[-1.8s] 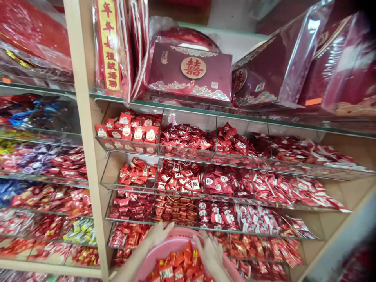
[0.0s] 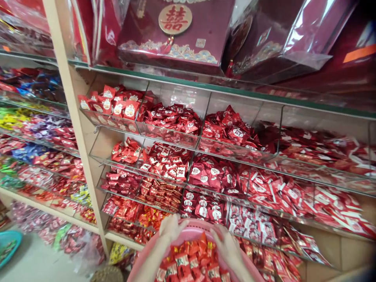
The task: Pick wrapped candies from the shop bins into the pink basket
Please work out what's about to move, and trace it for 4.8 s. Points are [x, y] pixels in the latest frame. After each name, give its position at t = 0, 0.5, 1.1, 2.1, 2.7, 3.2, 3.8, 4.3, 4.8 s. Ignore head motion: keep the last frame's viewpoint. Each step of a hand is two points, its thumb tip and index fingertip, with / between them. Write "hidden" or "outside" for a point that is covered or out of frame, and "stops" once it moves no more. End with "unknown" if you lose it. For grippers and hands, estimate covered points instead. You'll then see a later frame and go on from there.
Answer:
pink plastic basket: [194, 260] [184, 275] [190, 265] [189, 273] outside outside outside outside outside
dark red candy packet with white label: hidden hidden hidden [199, 170] [202, 171] outside outside outside outside
left hand: [188, 219]/[180, 223] [182, 220]/[175, 222] [186, 217]/[177, 220] [183, 214]/[175, 217] stops
right hand: [213, 228]/[213, 223] [207, 236]/[210, 228] [211, 233]/[211, 224] [195, 175]/[197, 161] [203, 179]/[210, 163] outside outside outside unknown

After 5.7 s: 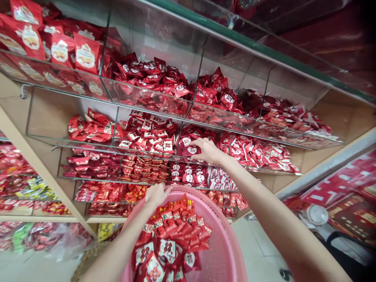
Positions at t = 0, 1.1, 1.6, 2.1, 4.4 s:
pink plastic basket: [182, 241] [179, 259] [183, 240] [184, 233] [183, 232]
dark red candy packet with white label: [192, 150] [202, 262] stops
right hand: [192, 157]/[189, 146] [207, 271]/[202, 261] [203, 201]/[202, 200] [208, 140]/[207, 143] unknown

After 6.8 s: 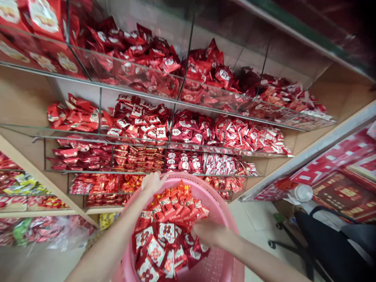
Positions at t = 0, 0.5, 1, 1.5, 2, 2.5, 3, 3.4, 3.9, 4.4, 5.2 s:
pink plastic basket: [181, 233] [183, 219] [181, 221] [182, 229] [182, 231] [182, 233] [181, 229] [180, 224] [180, 228] [179, 225] [179, 218]
dark red candy packet with white label: hidden [199, 126] [197, 129] [184, 179] [181, 179] [173, 181] [173, 181] [173, 180] [170, 185] [171, 187] [188, 195]
left hand: [168, 174]/[159, 178] [167, 174]/[159, 178] [167, 174]/[159, 178] [167, 175]/[160, 179] [165, 181]/[161, 178] [167, 185]/[167, 188] [164, 187]/[164, 189] [164, 185]/[162, 190] [165, 182]/[162, 188] [167, 185]/[165, 190] [167, 177]/[162, 186]

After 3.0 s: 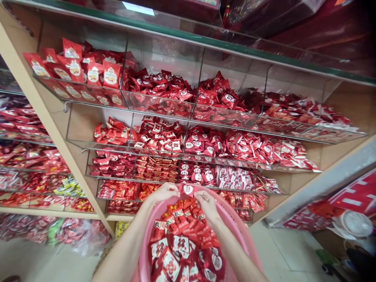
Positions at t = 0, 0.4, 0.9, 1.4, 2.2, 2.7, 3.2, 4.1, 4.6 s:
pink plastic basket: [195, 239] [194, 233] [194, 237] [193, 233] [193, 228] [197, 256] [195, 255] [196, 256] [196, 247]
dark red candy packet with white label: [187, 190] [186, 186] [183, 191] [184, 194] [196, 201] [214, 231] [208, 244] [206, 248] [206, 247]
left hand: [179, 195]/[179, 197] [179, 193]/[176, 198] [180, 190]/[177, 196] [181, 193]/[179, 198] [182, 185]/[176, 194] stops
right hand: [194, 192]/[196, 196] [194, 191]/[195, 196] [190, 194]/[191, 195] [182, 193]/[183, 195] [200, 199]/[202, 204] [216, 251]/[222, 253] outside/[211, 280] [212, 277]/[209, 273] [213, 250]/[208, 244]

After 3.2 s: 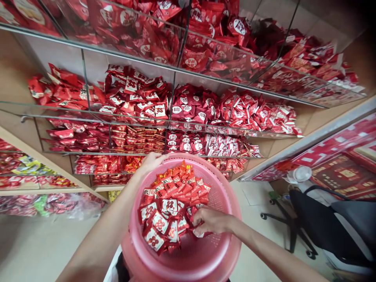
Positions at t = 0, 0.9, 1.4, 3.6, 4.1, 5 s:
pink plastic basket: [182, 218] [183, 219] [183, 212] hidden [183, 202] [183, 214]
dark red candy packet with white label: hidden hidden hidden [172, 155] [170, 158] [188, 169]
right hand: [198, 237]/[196, 234] [197, 232]/[195, 229] [198, 211]/[195, 207] [179, 156]/[180, 160] [176, 159]/[178, 163] [193, 165]/[195, 168]

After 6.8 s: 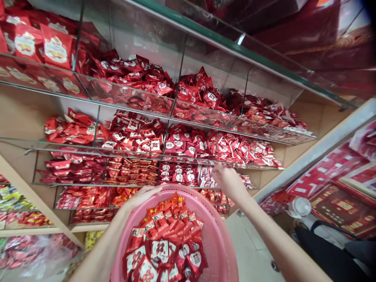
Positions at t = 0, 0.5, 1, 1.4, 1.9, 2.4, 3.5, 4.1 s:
pink plastic basket: [175, 241] [173, 231] [176, 235] [171, 244] [173, 238] [173, 235] [174, 233] [174, 245]
dark red candy packet with white label: hidden [204, 144] [203, 155] [171, 193] [164, 197] [165, 196] [161, 199] [168, 201]
left hand: [161, 188]/[161, 197] [161, 189]/[160, 198] [161, 189]/[160, 197] [159, 186]/[163, 193] [160, 194]/[160, 198] [160, 193]/[159, 198] [160, 198]/[161, 197] [160, 194]/[160, 199]
right hand: [213, 174]/[213, 177] [209, 139]/[206, 140] [214, 152]/[213, 154] [180, 192]/[182, 194] [171, 193]/[173, 195] [172, 189]/[172, 195] [165, 191]/[166, 197] [175, 193]/[176, 200]

